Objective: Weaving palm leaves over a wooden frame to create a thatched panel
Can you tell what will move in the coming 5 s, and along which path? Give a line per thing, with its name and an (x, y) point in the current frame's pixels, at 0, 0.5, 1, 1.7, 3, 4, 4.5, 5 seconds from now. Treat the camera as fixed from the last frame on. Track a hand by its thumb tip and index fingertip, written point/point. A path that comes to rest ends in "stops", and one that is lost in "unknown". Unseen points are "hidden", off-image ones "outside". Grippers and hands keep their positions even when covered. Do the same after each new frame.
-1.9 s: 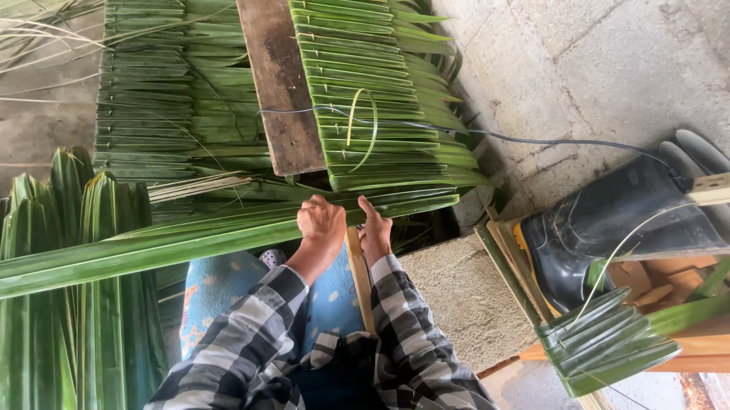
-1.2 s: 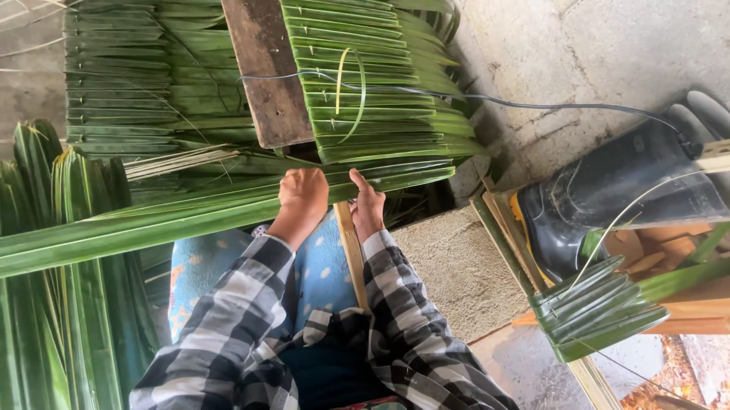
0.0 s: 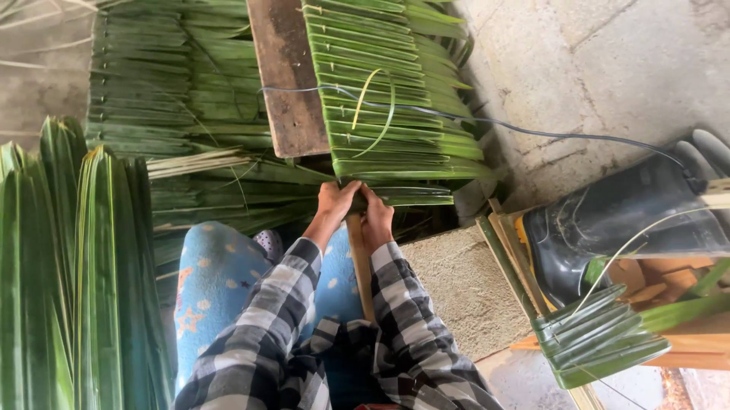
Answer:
long green palm leaf: (394, 196) (412, 202) (410, 199) (399, 194) (408, 189) (401, 190) stops
left hand: (364, 181)/(350, 192) (367, 179)/(353, 184) (360, 184)/(352, 186) (353, 179)/(346, 185) (345, 166)/(345, 177) (322, 171)/(330, 175) (332, 159)/(336, 175) (337, 165)/(335, 179)
right hand: (362, 185)/(365, 194) (390, 184)/(363, 195) (442, 183)/(422, 190) (425, 174)/(417, 190) (433, 183)/(444, 200) (424, 183)/(425, 196) stops

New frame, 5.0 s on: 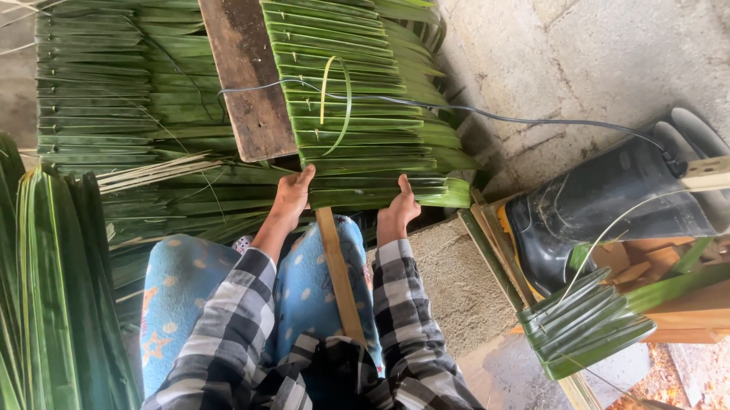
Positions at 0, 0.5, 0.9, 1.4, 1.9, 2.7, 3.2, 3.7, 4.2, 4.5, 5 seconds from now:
long green palm leaf: (376, 191) (372, 190) (372, 190) (368, 190) (372, 187) (366, 188) (362, 183) (366, 188) stops
thin yellow-green stitching strip: (344, 69) (344, 69) (344, 69) (344, 69) (344, 69) (344, 69) (344, 69) (332, 69) (324, 70) (333, 110) (332, 115)
left hand: (312, 169)/(312, 183) (320, 171)/(312, 183) (322, 173)/(311, 181) (327, 174)/(316, 178) (339, 167)/(327, 174) (330, 170)/(314, 178) (291, 115)/(287, 109) (315, 117)/(311, 114) (310, 112)/(305, 109) (322, 163)/(317, 162) (321, 164)/(312, 163)
right hand: (403, 184)/(406, 194) (395, 169)/(402, 191) (394, 169)/(405, 194) (389, 177)/(397, 194) (345, 173)/(349, 183) (325, 171)/(329, 185) (327, 164)/(338, 182) stops

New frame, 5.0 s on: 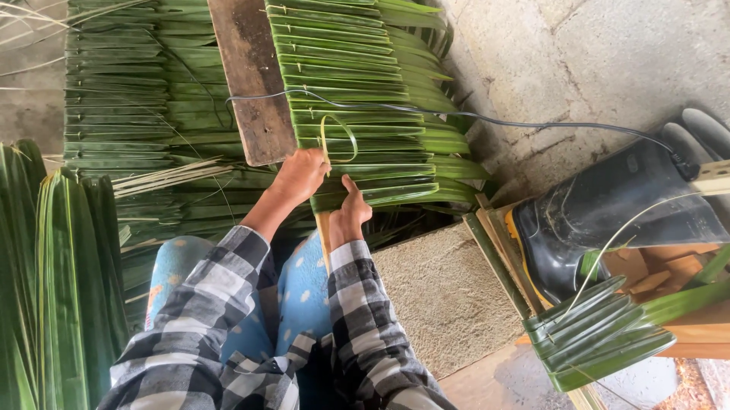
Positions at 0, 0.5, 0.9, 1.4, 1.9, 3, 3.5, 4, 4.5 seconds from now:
thin yellow-green stitching strip: (339, 121) (347, 129) (358, 127) (360, 121) (357, 130) (351, 152) stops
left hand: (329, 168)/(320, 168) (330, 172)/(325, 168) (327, 177)/(326, 175) (329, 173)/(326, 176) (297, 184)/(300, 182) (326, 206)/(327, 207) (335, 213)/(332, 205) (338, 210)/(338, 211) (339, 209)/(334, 214)

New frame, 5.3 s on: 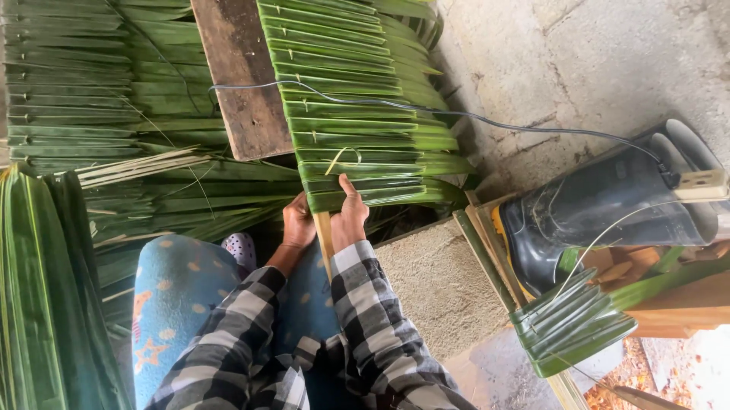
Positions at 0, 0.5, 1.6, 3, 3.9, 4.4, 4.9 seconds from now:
thin yellow-green stitching strip: (344, 149) (341, 150) (326, 221) (348, 294) (369, 136) (357, 129) (350, 132)
left hand: (327, 203)/(322, 208) (324, 202)/(319, 208) (368, 290)/(367, 297) outside (341, 140)/(335, 140) (344, 108)/(340, 109) (322, 145)/(323, 135)
right hand: (333, 167)/(347, 186) (336, 170)/(350, 189) (337, 179)/(347, 193) (332, 205)/(344, 171) (351, 187)/(351, 183) (348, 194)/(342, 187) (344, 189)/(332, 186)

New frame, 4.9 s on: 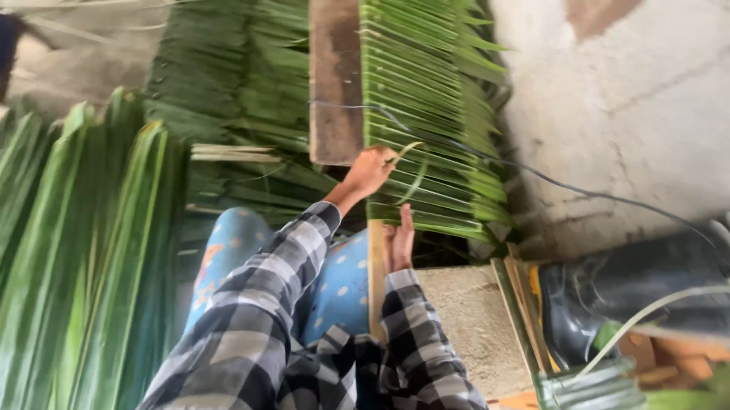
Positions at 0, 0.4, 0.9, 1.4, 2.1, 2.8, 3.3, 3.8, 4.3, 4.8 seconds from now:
long green palm leaf: hidden hidden hidden hidden (127, 226) (127, 226) (124, 229) (109, 250) (141, 281) (169, 278)
left hand: (393, 164)/(396, 156) (208, 229)/(205, 214) (176, 278)/(114, 250) (167, 277)/(114, 250) (153, 273)/(104, 247) (151, 273)/(107, 250) (140, 263)/(98, 240) (84, 248)/(94, 226) (162, 263)/(147, 238) (197, 278)/(168, 241)
right hand: (403, 205)/(391, 201) (404, 208)/(390, 207) (404, 216)/(387, 210) (405, 215)/(394, 213) (404, 215)/(396, 212) (405, 215)/(400, 213) (406, 216)/(404, 216) (408, 217)/(400, 212) (408, 217)/(402, 216) (445, 265)/(448, 258)

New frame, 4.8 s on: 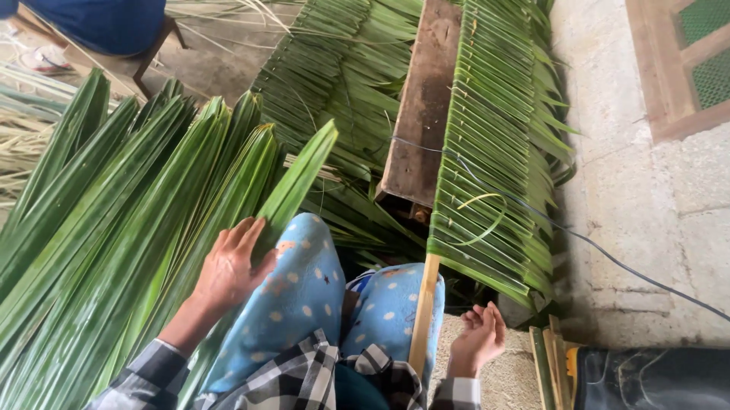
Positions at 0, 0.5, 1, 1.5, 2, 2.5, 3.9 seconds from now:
long green palm leaf: (251, 251) (289, 285) (272, 318) (275, 306) (284, 297) (284, 297) (308, 283)
long green palm leaf: hidden hidden hidden (62, 223) (86, 201) (109, 185) (300, 259)
left hand: (276, 257)/(262, 218) (310, 291)/(301, 249) (130, 210)/(100, 195) (99, 219)/(58, 213) (88, 224)/(61, 214) (122, 183)/(102, 160) (276, 280)/(277, 257)
right hand: (491, 310)/(495, 305) (329, 255)/(309, 262) (316, 261)/(302, 259) (318, 260)/(299, 254) (317, 261)/(300, 253) (314, 264)/(301, 253) (342, 253)/(333, 240)

